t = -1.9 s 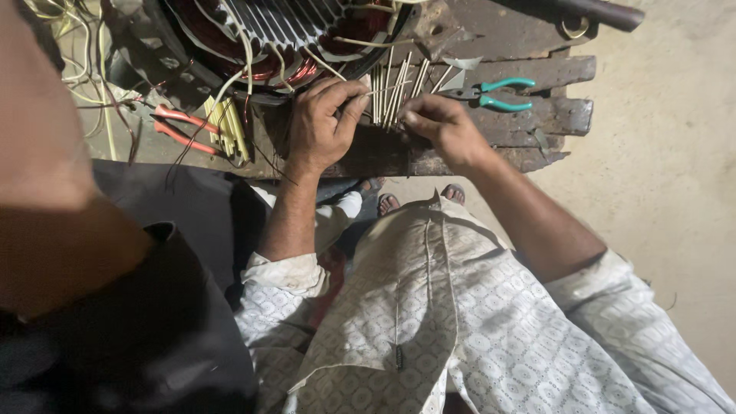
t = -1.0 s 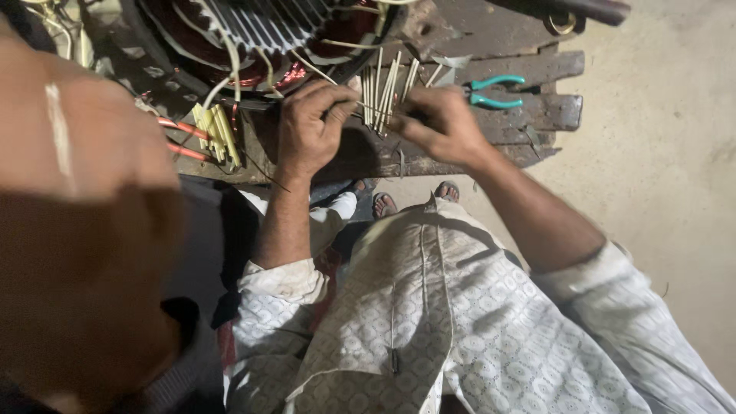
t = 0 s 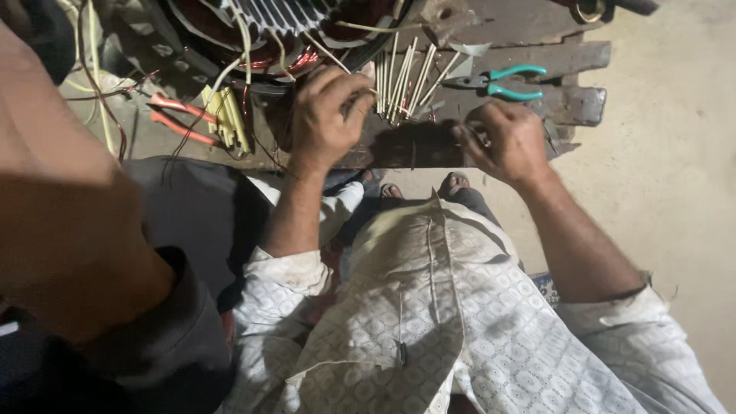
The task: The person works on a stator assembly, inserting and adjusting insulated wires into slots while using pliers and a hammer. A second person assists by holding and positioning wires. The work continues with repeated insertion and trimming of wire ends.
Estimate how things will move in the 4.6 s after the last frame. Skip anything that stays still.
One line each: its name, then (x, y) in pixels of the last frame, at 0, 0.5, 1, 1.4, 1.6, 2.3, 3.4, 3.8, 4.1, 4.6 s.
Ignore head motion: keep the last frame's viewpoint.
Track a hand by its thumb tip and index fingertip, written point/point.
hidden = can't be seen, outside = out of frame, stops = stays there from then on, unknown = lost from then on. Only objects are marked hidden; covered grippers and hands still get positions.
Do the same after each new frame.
white-sleeved copper lead wire: (329, 54) (329, 75) (327, 81) (340, 71) (340, 71) (346, 67) (334, 64) (338, 66) (324, 70) (342, 83)
left hand: (376, 93)/(370, 84) (293, 101)/(323, 91) (286, 141)/(300, 95) (366, 135)/(352, 116) (281, 138)/(330, 110) (370, 91)/(373, 78) (342, 96)/(356, 100) (357, 97)/(370, 99) (343, 103)/(345, 102) (541, 137)/(575, 75)
right hand: (455, 127)/(469, 125) (477, 109)/(479, 97) (487, 101)/(479, 92) (473, 104)/(472, 99) (477, 107)/(470, 98) (455, 107)/(451, 116) (373, 117)/(368, 120) (468, 97)/(458, 75) (491, 47)/(499, 45) (592, 45)/(501, 80)

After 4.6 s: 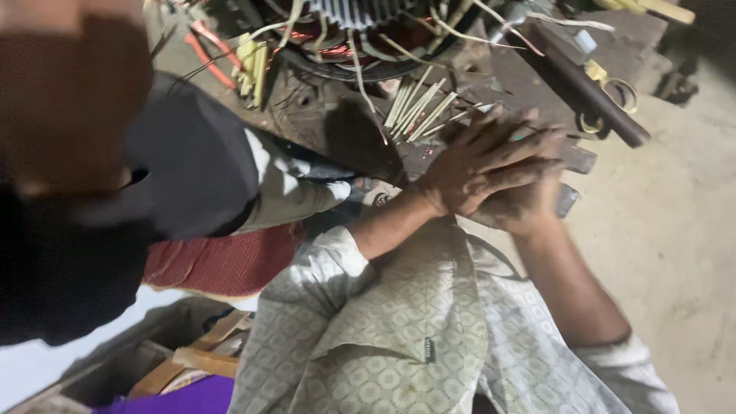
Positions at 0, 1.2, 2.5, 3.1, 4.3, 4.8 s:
brass-handled scissors: (596, 72) (594, 74) (646, 186) (671, 134) hidden (587, 192)
tied bundle of yellow sleeving: outside outside outside (619, 1) (556, 29) (566, 44)
left hand: (509, 205)/(552, 164) (272, 132)/(263, 119) (664, 1)/(622, 4) (572, 54)/(576, 40) (500, 173)/(493, 182) (490, 157)/(498, 162)
right hand: (573, 146)/(495, 143) (597, 101)/(603, 86) (637, 221)/(639, 215) (654, 158)/(657, 149) (551, 8)/outside (605, 224)/(609, 225)

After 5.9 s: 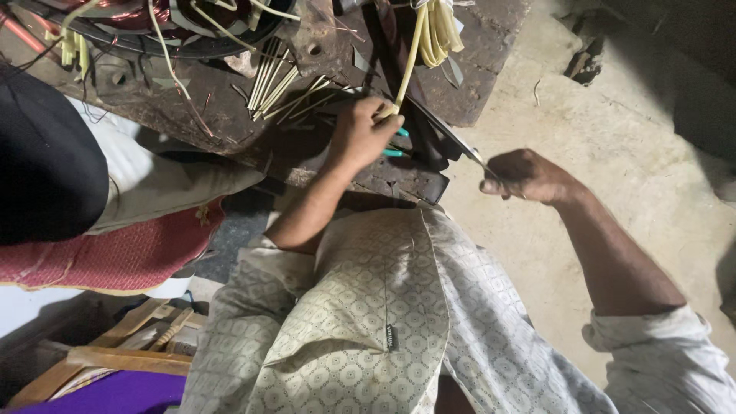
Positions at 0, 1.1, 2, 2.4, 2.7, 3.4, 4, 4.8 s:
brass-handled scissors: (471, 154) (482, 129) (400, 37) (355, 57) stops
short yellow sleeve piece: (386, 113) (379, 73) (340, 129) (322, 109) (347, 73) (320, 109) (338, 114) (397, 84)
short yellow sleeve piece: hidden hidden (307, 124) (284, 111) (267, 105) (224, 90) (245, 73) (285, 47)
short yellow sleeve piece: hidden hidden hidden hidden hidden (219, 96) (241, 78) hidden
left hand: (400, 121)/(394, 118) (406, 84)/(398, 81) (334, 120)/(334, 122) (319, 109)/(320, 109) (283, 82)/(293, 81) (174, 68)/(241, 69) (279, 59)/(292, 53) (311, 26)/(329, 36)
right hand: (481, 187)/(489, 187) (492, 165)/(494, 168) (414, 78)/(423, 57) (328, 128)/(327, 107) (334, 97)/(340, 89) (297, 121)/(302, 112) (325, 127)/(329, 116) (384, 98)/(388, 80)

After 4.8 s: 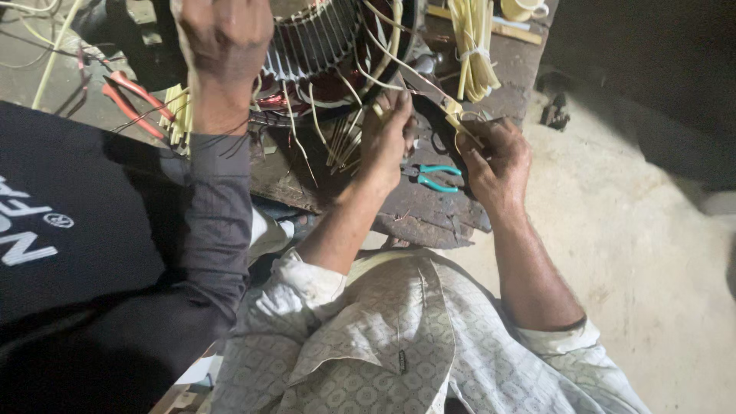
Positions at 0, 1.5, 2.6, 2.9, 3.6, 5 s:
short yellow sleeve piece: (463, 130) (425, 131) (379, 93) (374, 87) (363, 75) (363, 75)
short yellow sleeve piece: (378, 110) (366, 117) hidden hidden (394, 137) (433, 92)
left hand: (407, 92)/(410, 100) (388, 104)/(403, 107) (364, 76)/(388, 85) (352, 107)/(384, 112) (371, 111)/(408, 103) (395, 79)/(402, 76)
right hand: (463, 140)/(465, 126) (425, 136)/(428, 125) (392, 109)/(399, 94) (350, 65)/(370, 50) (398, 156)/(408, 122) (442, 103)/(447, 89)

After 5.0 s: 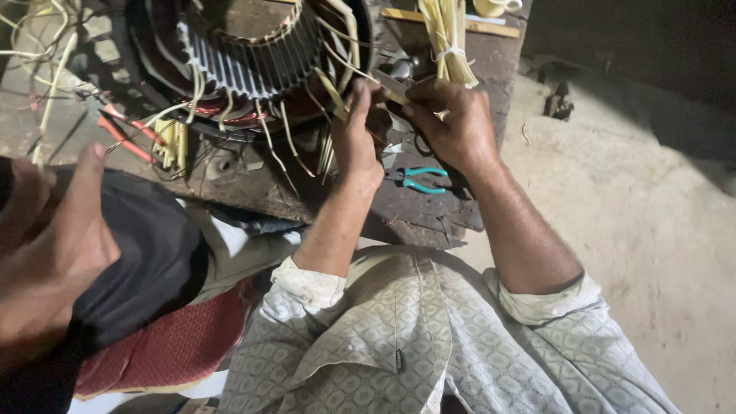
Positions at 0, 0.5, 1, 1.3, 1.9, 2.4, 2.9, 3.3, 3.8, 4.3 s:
short yellow sleeve piece: (397, 98) (344, 66) (330, 61) (330, 61) hidden hidden hidden hidden hidden hidden
short yellow sleeve piece: hidden hidden hidden (388, 95) (435, 97) (387, 70) (340, 44) (351, 55) (343, 66) (349, 70)
left hand: (363, 88)/(374, 84) (348, 139)/(370, 140) (343, 126)/(353, 93) (342, 87)/(371, 59) (369, 48)/(368, 27) (329, 45)/(358, 32) (346, 48)/(352, 48) (330, 13)/(319, 6) (373, 210)/(378, 201) (324, 130)/(317, 94)
right hand: (411, 107)/(415, 93) (358, 68)/(365, 62) (365, 151)/(362, 135) (413, 112)/(408, 100) (444, 104)/(443, 92) (397, 78)/(399, 67) (361, 73)/(359, 45) (384, 84)/(381, 78) (370, 94)/(368, 89) (373, 103)/(363, 97)

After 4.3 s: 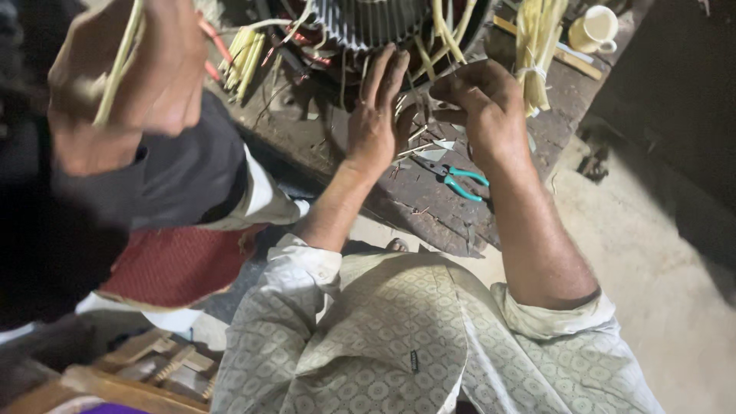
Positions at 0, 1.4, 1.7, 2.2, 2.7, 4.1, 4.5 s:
short yellow sleeve piece: (424, 59) (439, 17) stops
short yellow sleeve piece: (451, 44) (449, 41) (450, 40) (444, 28) (441, 25) (445, 34) (444, 31)
left hand: (393, 101)/(402, 63) (434, 63)/(442, 54) (429, 66)/(448, 58) (436, 58)/(444, 59) (428, 54)/(442, 55) (424, 62)/(436, 59) (423, 63)/(437, 60)
right hand: (462, 84)/(453, 76) (450, 78)/(448, 72) (443, 89)/(441, 73) (455, 83)/(457, 49) (442, 69)/(444, 45) (463, 77)/(463, 66) (460, 55)/(452, 62)

